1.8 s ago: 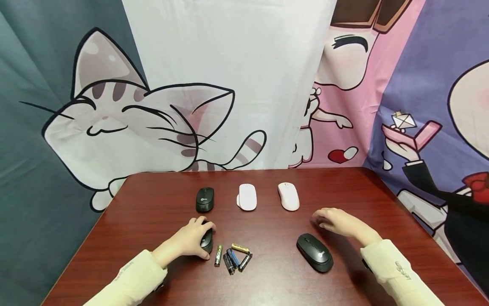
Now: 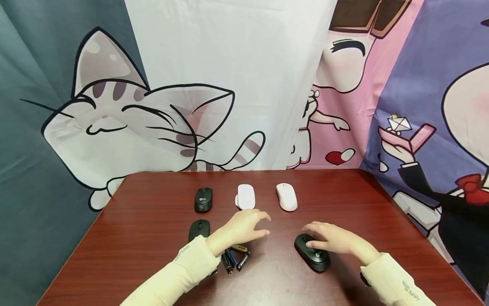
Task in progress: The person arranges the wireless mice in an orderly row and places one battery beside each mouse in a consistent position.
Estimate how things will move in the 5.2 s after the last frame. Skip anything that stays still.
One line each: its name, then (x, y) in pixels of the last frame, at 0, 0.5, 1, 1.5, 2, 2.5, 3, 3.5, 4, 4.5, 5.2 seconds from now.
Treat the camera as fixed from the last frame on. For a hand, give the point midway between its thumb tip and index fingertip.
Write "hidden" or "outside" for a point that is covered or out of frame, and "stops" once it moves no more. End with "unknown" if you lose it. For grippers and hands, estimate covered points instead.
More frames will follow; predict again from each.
black wireless mouse: (312, 252) (312, 252) (316, 252) (306, 249) (305, 252) (289, 243) (259, 231) (251, 230) (249, 231) stops
left hand: (270, 228) (308, 242) (334, 263) (319, 259) (315, 258) (298, 243) (267, 229) (260, 226) (259, 229) (257, 224) (224, 222)
right hand: (305, 238) (326, 216) (348, 215) (351, 216) (347, 213) (344, 214) (334, 213) (328, 219) (326, 219) (321, 217) (308, 215)

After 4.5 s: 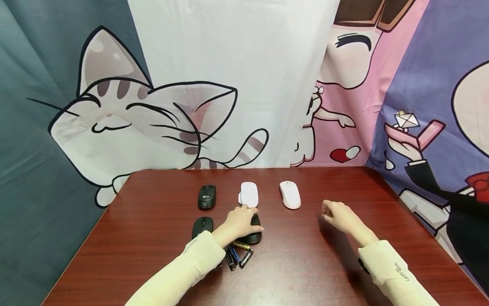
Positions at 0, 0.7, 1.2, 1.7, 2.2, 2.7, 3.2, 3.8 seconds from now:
left hand: (260, 222) (227, 220) (211, 223) (205, 227) (205, 221) (210, 191) stops
right hand: (325, 216) (312, 214) (285, 213) (247, 228) (233, 247) (233, 248) (232, 249) (231, 243)

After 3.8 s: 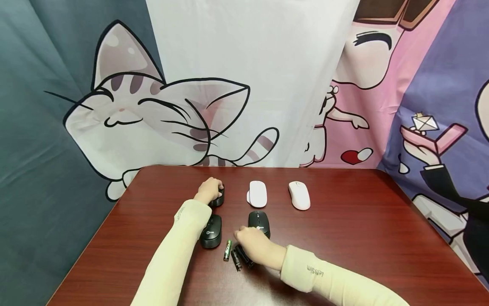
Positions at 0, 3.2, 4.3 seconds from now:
right hand: (241, 242) (229, 173) (226, 198)

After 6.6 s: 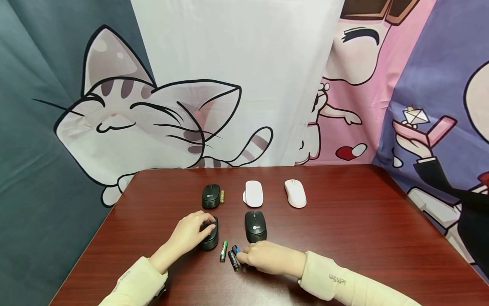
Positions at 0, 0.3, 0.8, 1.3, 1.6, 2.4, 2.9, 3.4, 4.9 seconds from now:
black battery: hidden hidden (250, 254) (257, 227) (265, 211) (270, 182) (271, 177) (271, 183) hidden
left hand: (213, 226) (214, 226) (218, 227) (226, 222) (239, 212) (260, 186) (260, 185) (261, 193) (260, 196)
right hand: (246, 264) (247, 271) (250, 259) (255, 227) (262, 208) (268, 181) (269, 178) (271, 184) (268, 193)

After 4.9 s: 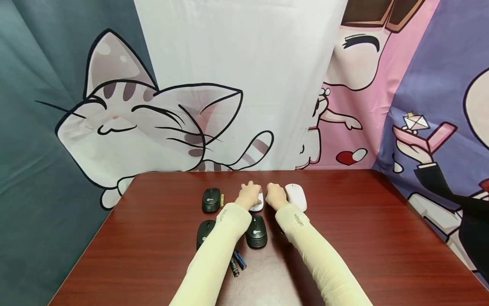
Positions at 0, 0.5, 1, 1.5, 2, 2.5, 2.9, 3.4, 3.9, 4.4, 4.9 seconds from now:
left hand: (261, 199) (261, 199) (260, 199) (261, 192) (253, 196) (246, 209) (231, 222) (215, 231) stops
right hand: (268, 196) (267, 195) (275, 193) (270, 195) (263, 199) (253, 213) (244, 226) (236, 257) (234, 260) (236, 256) (238, 254)

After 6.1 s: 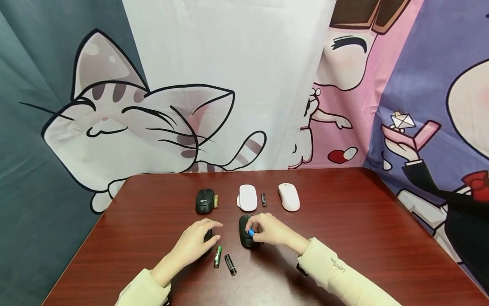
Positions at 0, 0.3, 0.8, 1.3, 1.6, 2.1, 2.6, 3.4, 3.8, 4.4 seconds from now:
blue and black battery: (253, 235) (265, 215) (289, 201) (301, 187) (305, 185) (306, 187) (305, 188) (305, 192) (304, 192) hidden
left hand: (220, 232) (236, 225) (258, 215) (275, 192) (284, 188) (296, 189) (296, 195) stops
right hand: (250, 234) (261, 215) (286, 199) (299, 184) (302, 183) (305, 186) (305, 188) stops

